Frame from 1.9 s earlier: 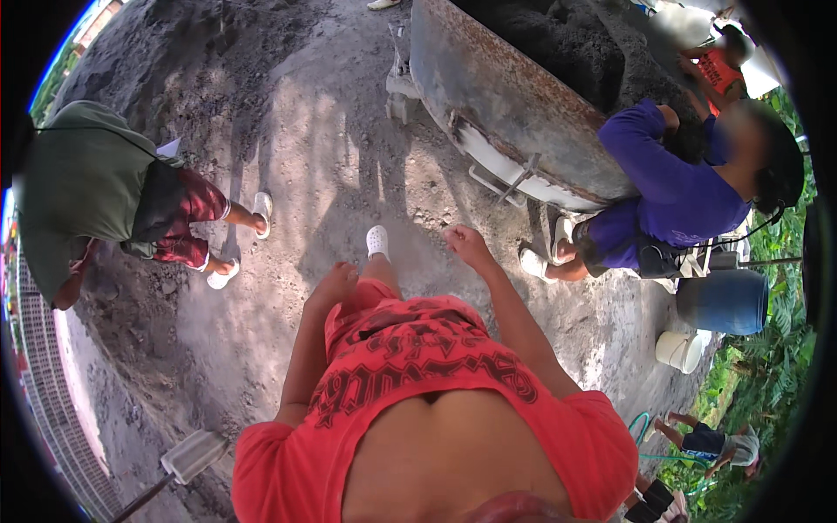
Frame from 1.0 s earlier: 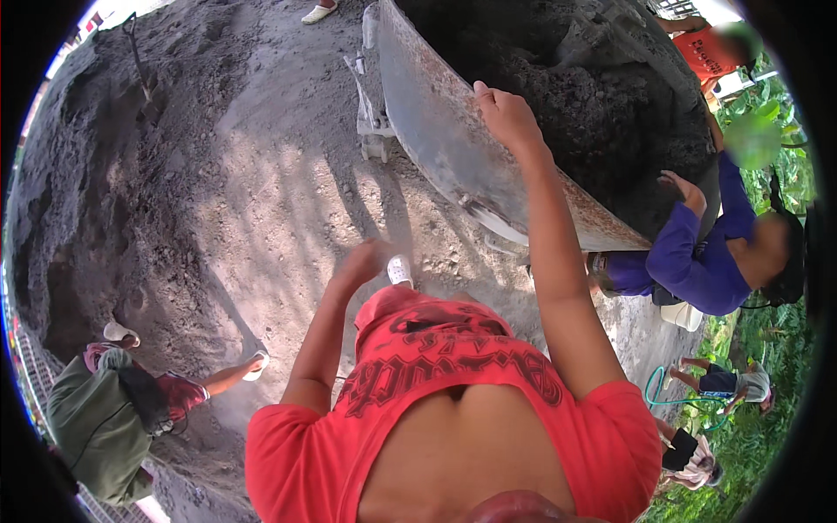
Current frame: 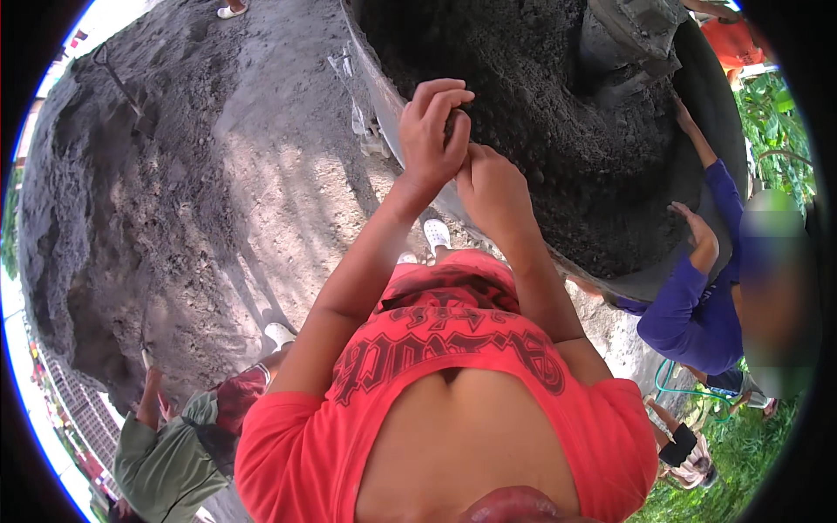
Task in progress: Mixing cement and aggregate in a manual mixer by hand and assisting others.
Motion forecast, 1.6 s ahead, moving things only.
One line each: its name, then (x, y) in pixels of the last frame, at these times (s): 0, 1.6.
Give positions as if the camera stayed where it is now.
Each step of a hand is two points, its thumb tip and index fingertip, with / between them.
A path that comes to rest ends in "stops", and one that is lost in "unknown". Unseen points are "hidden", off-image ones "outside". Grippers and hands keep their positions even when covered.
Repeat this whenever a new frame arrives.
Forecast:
left hand: (452, 112)/(466, 99) (414, 405)/(414, 408)
right hand: (459, 155)/(467, 165) (536, 160)/(549, 137)

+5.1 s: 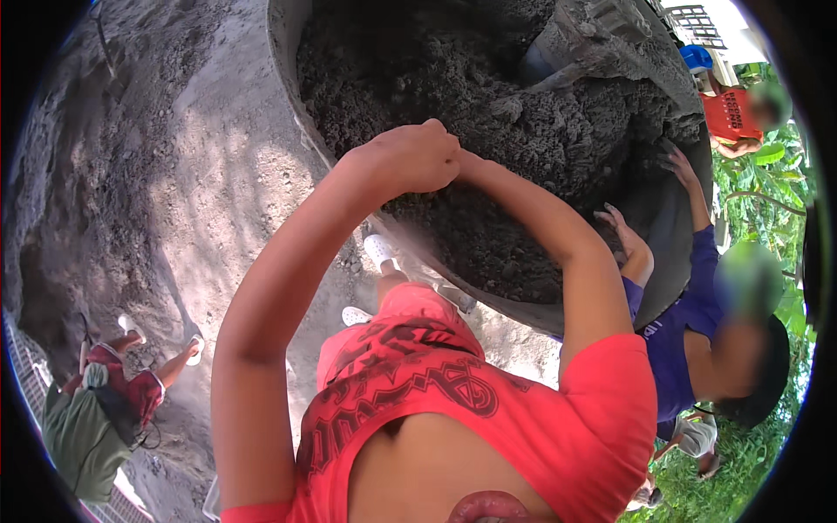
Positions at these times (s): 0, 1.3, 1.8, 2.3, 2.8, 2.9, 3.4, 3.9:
dark grey stone: hidden (326, 300) (368, 226) (363, 266) (359, 301) (348, 332) (370, 367) (471, 387)
left hand: (443, 164)/(443, 153) (317, 239)/(346, 238) (371, 160)/(387, 155) (424, 173)/(433, 148) (382, 303)/(382, 284) (368, 334)/(368, 317) (370, 345)/(382, 333) (476, 385)/(482, 371)
right hand: (427, 163)/(412, 148) (374, 98)/(362, 82) (354, 138)/(353, 134) (367, 158)/(352, 147) (458, 197)/(450, 180) (475, 184)/(475, 171) (505, 260)/(511, 233) (490, 364)/(471, 362)

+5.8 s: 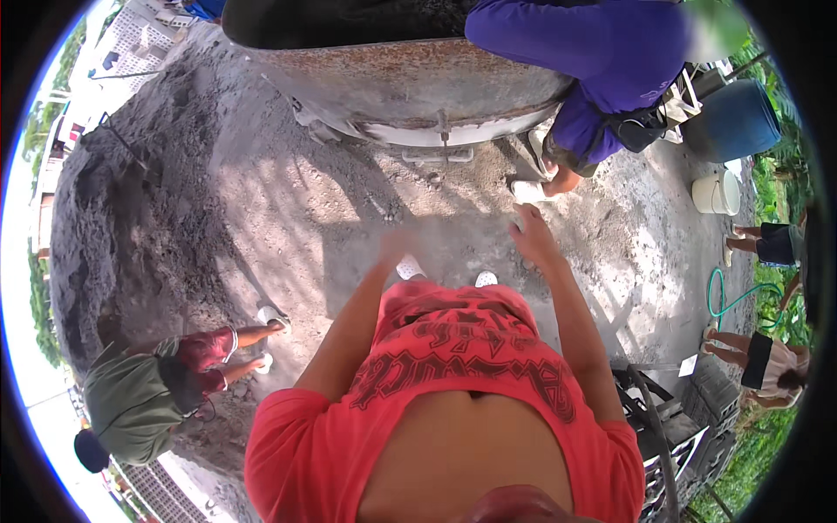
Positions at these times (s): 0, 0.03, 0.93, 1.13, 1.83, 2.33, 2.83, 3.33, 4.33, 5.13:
small dark cement-covered stone: hidden hidden hidden hidden (356, 25) (360, 33) (367, 36) (336, 30) (309, 53) (305, 58)
left hand: (410, 237)/(408, 241) (396, 245)/(394, 249) (327, 260)/(330, 262) (322, 234)/(326, 235) (350, 28)/(352, 10) (363, 37)/(361, 25) (367, 26)/(365, 28) (322, 30)/(325, 15) (296, 31)/(300, 34) (298, 34)/(302, 40)
right hand: (510, 225)/(516, 205) (496, 216)/(501, 196) (336, 48)/(337, 42) (352, 30)/(361, 23) (361, 23)/(360, 19) (352, 26)/(356, 22) (361, 24)/(366, 25) (339, 23)/(343, 24) (302, 50)/(307, 49) (297, 55)/(310, 58)

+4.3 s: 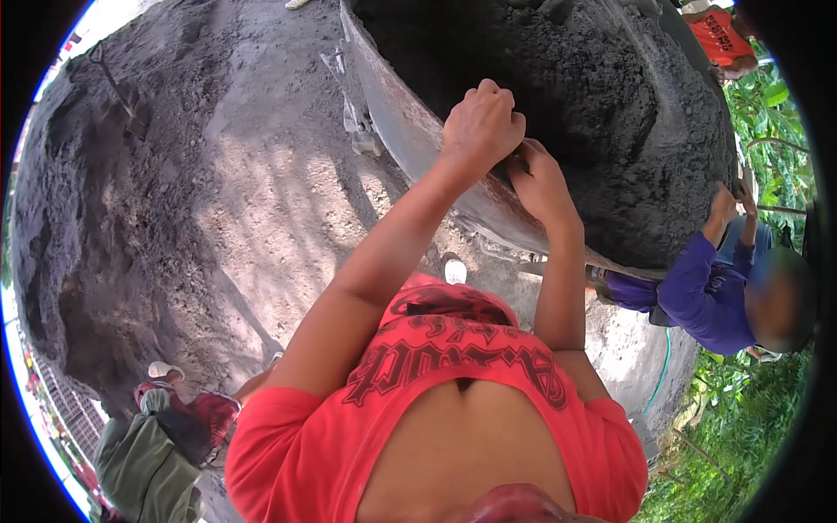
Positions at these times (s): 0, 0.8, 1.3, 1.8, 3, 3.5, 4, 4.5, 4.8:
small dark cement-covered stone: (514, 162) (505, 165) (497, 164) (493, 164) (495, 159) (517, 183) stops
left hand: (511, 114)/(504, 111) (513, 121)/(501, 121) (509, 119)/(498, 117) (497, 115)/(494, 113) (498, 110)/(508, 109) (510, 142)/(526, 142) (504, 148)/(515, 147) stops
right hand: (510, 155)/(507, 145) (504, 163)/(503, 160) (500, 162)/(501, 161) (499, 164)/(501, 166) (498, 159)/(499, 162) (511, 194)/(509, 181) (519, 195)/(518, 187) stops

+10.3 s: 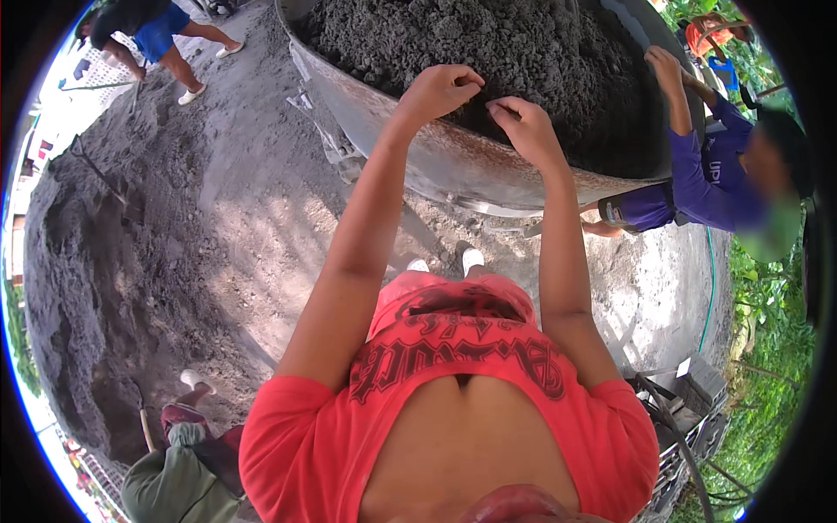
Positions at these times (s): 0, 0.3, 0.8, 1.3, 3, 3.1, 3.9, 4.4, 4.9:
small dark cement-covered stone: (481, 111) (480, 116) (483, 123) (472, 138) hidden hidden hidden hidden hidden
left hand: (475, 87)/(477, 82) (471, 83)/(482, 81) (470, 103)/(461, 100) (460, 113)/(453, 111) (424, 94)/(422, 92) (428, 99)/(427, 98) (418, 78)/(412, 76) (396, 69)/(388, 64) (406, 40)/(404, 28)
right hand: (492, 108)/(493, 108) (490, 111)/(492, 111) (486, 120)/(487, 111) (477, 135)/(477, 136) (560, 153)/(561, 151) (560, 152)/(561, 151) (470, 90)/(474, 82) (451, 98)/(447, 82) (482, 61)/(475, 41)

